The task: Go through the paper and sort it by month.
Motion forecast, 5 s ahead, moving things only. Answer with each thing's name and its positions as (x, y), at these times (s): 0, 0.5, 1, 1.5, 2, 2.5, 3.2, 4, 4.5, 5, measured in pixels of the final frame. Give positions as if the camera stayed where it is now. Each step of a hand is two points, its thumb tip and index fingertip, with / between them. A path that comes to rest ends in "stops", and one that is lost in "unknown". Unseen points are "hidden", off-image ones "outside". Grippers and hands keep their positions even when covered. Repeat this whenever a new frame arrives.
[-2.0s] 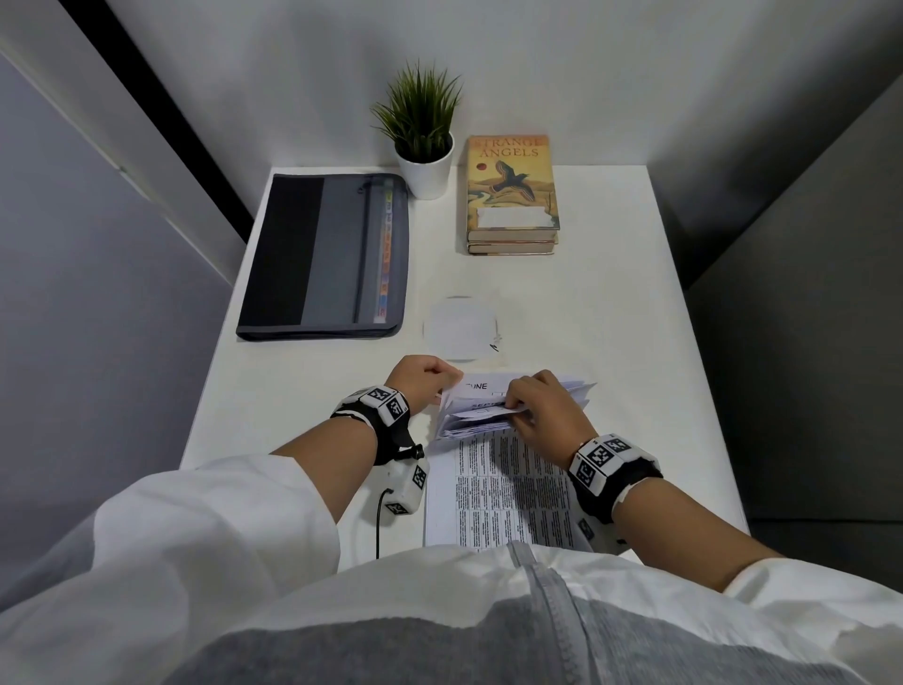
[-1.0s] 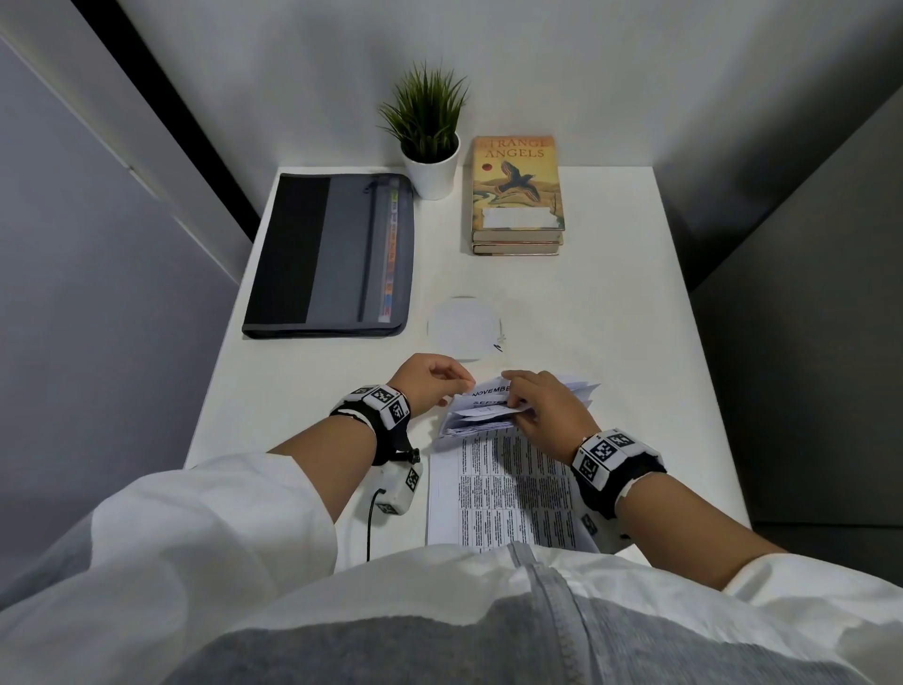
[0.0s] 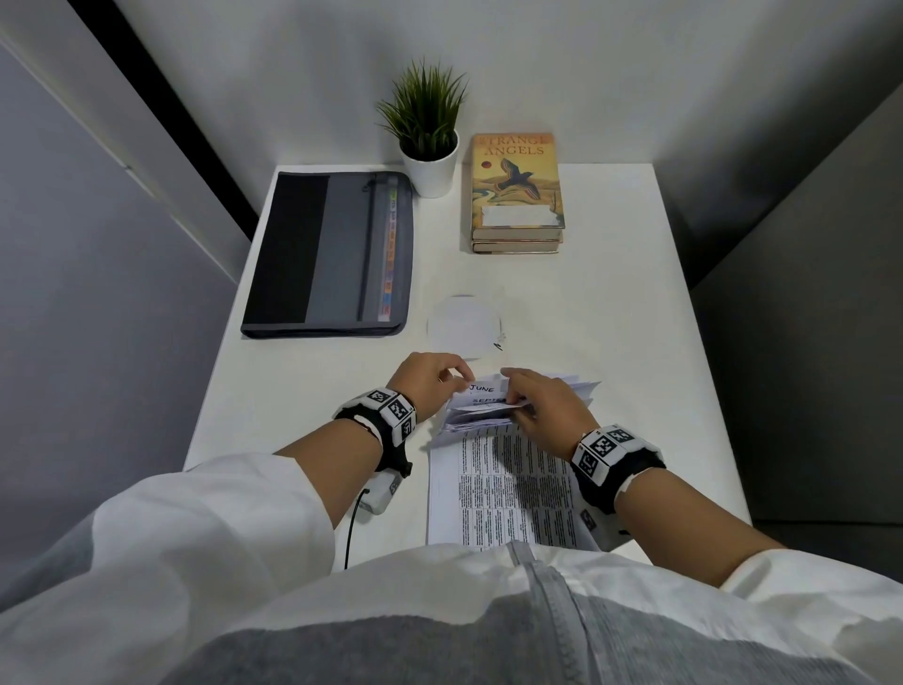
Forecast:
stack of printed month sheets, May on top: (508, 477) (509, 479) (513, 485) (512, 463) (509, 445) stops
December printed sheets: hidden (492, 391) (496, 364) (492, 356) (530, 224) (549, 201) (530, 205) (629, 256) stops
left hand: (462, 382)/(470, 384) (456, 385)/(467, 372) (460, 332)/(482, 331) (476, 322)/(488, 335) (483, 190)/(474, 180) (477, 186)/(445, 163) (472, 202)/(448, 198) (476, 366)/(486, 344) (470, 364)/(472, 350) (476, 391)/(476, 362)
right hand: (513, 412)/(514, 407) (516, 406)/(514, 405) (516, 392)/(525, 389) (519, 341)/(533, 337) (554, 147)/(587, 113) (600, 199)/(604, 176) (562, 294)/(562, 301) (644, 318)/(646, 319) (622, 314)/(628, 327) (514, 410)/(515, 372)

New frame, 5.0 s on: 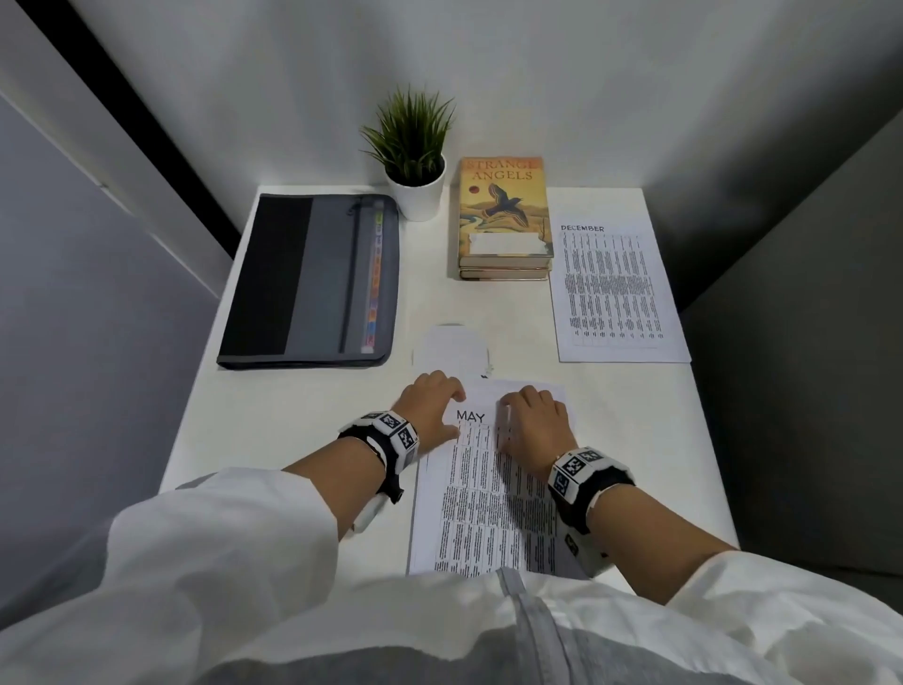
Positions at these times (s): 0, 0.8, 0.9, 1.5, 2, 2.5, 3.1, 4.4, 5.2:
left hand: (462, 428)/(462, 397) (454, 406)/(457, 406) (455, 411)/(460, 413) (448, 408)/(452, 408) (454, 413)/(454, 409) (459, 417)/(462, 420) (438, 397)/(455, 399) (462, 399)/(450, 404) (443, 393)/(442, 391)
right hand: (501, 447)/(502, 406) (499, 411)/(509, 434) (506, 407)/(501, 410) (506, 421)/(497, 419) (501, 435)/(501, 438) (502, 421)/(504, 433) (502, 421)/(496, 394) (506, 428)/(509, 435) (505, 414)/(497, 422)

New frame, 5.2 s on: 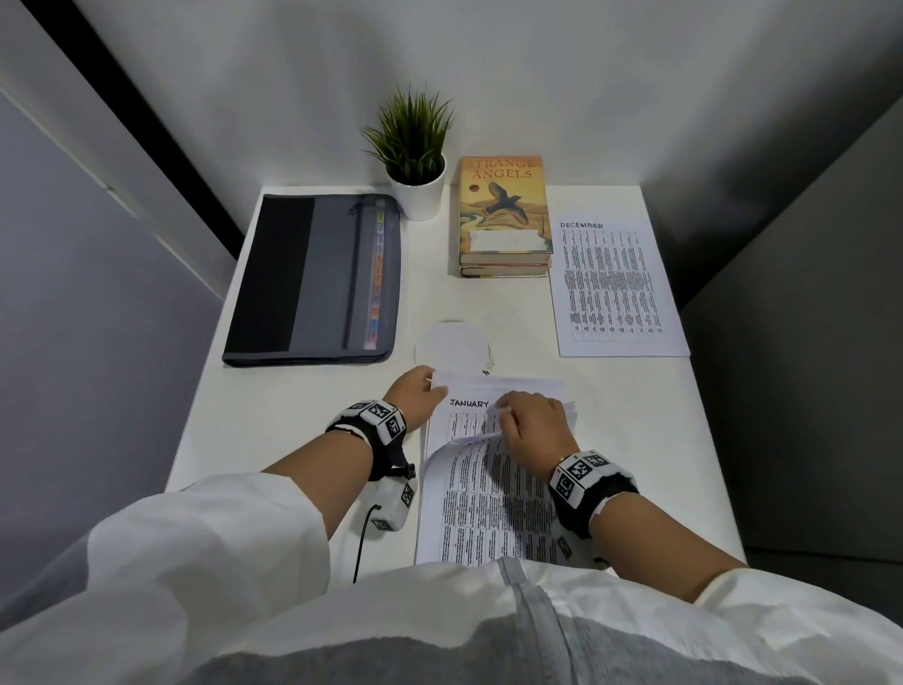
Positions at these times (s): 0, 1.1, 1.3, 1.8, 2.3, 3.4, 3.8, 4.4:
left hand: (445, 387)/(444, 386) (460, 406)/(453, 401) (462, 409)/(451, 403) (459, 402)/(455, 406) (455, 400)/(447, 409) (461, 410)/(451, 410) (455, 401)/(449, 407) (451, 398)/(438, 411)
right hand: (507, 407)/(498, 416) (509, 420)/(498, 409) (508, 422)/(498, 405) (509, 417)/(498, 412) (509, 413)/(511, 434) (500, 436)/(507, 439) stops

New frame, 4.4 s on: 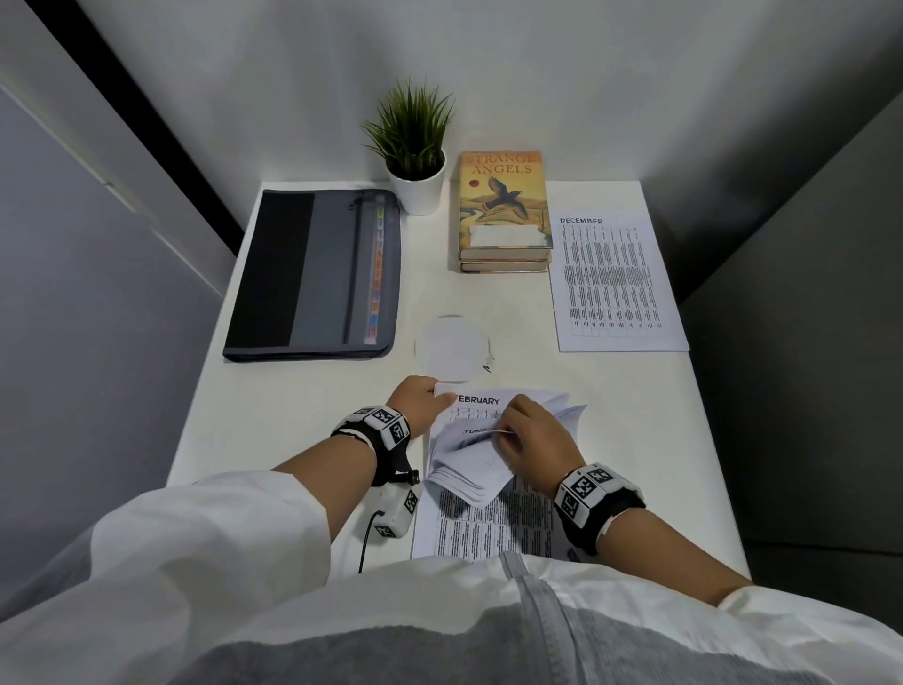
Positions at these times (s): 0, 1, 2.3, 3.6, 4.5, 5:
stack of printed month sheets, May on top: (494, 483) (494, 483) (495, 486) (494, 485) (499, 492) (503, 499)
left hand: (451, 392)/(438, 406) (448, 392)/(442, 402) (464, 405)/(451, 406) (452, 392)/(437, 404) (463, 399)/(459, 406) (457, 405)/(460, 405)
right hand: (499, 433)/(503, 437) (495, 435)/(499, 437) (500, 441)/(501, 439) (500, 440)/(503, 438) (499, 424)/(503, 431) (503, 421)/(504, 418)

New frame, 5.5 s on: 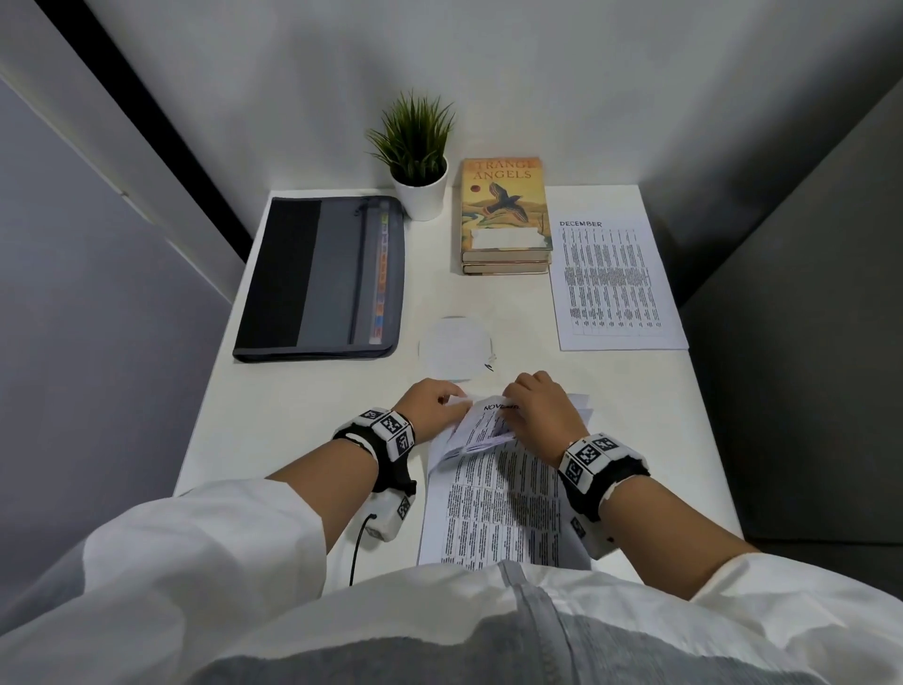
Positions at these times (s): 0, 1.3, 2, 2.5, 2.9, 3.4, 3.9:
right hand: (508, 410)/(507, 403) (507, 436)/(508, 428) (513, 445)/(511, 437) (512, 444)/(510, 436) stops

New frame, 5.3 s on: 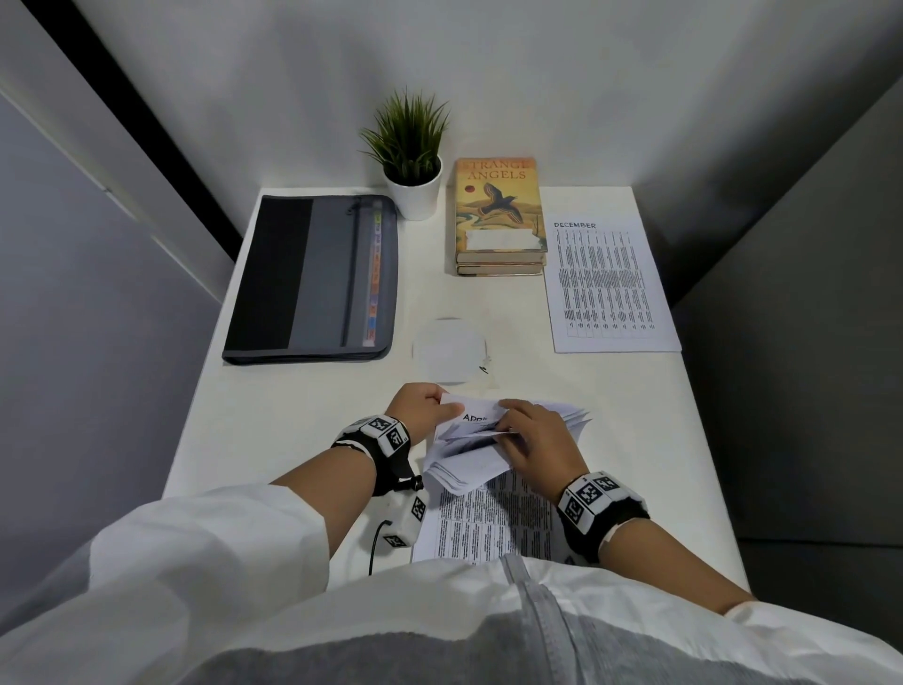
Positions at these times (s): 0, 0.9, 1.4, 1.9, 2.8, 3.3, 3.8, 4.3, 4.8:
stack of printed month sheets, May on top: (495, 489) (496, 488) (496, 488) (500, 494) (495, 483) (501, 462) stops
November printed sheets: hidden (482, 417) (483, 413) (483, 409) (480, 379) (507, 232) (547, 215) (524, 260) (518, 272)
left hand: (459, 407)/(451, 413) (449, 398)/(449, 407) (468, 411)/(461, 390) (457, 383)/(453, 389) (456, 322)/(451, 328) (449, 196)/(445, 180) (472, 224)/(440, 189) (456, 262)/(439, 233) (447, 257)/(449, 247)
right hand: (499, 442)/(500, 436) (502, 440)/(503, 436) (500, 438)/(503, 435) (505, 418)/(504, 416) (494, 353)/(512, 350) (568, 154)/(624, 110) (589, 216)/(599, 201) (551, 279)/(554, 262) (546, 281)/(547, 264)

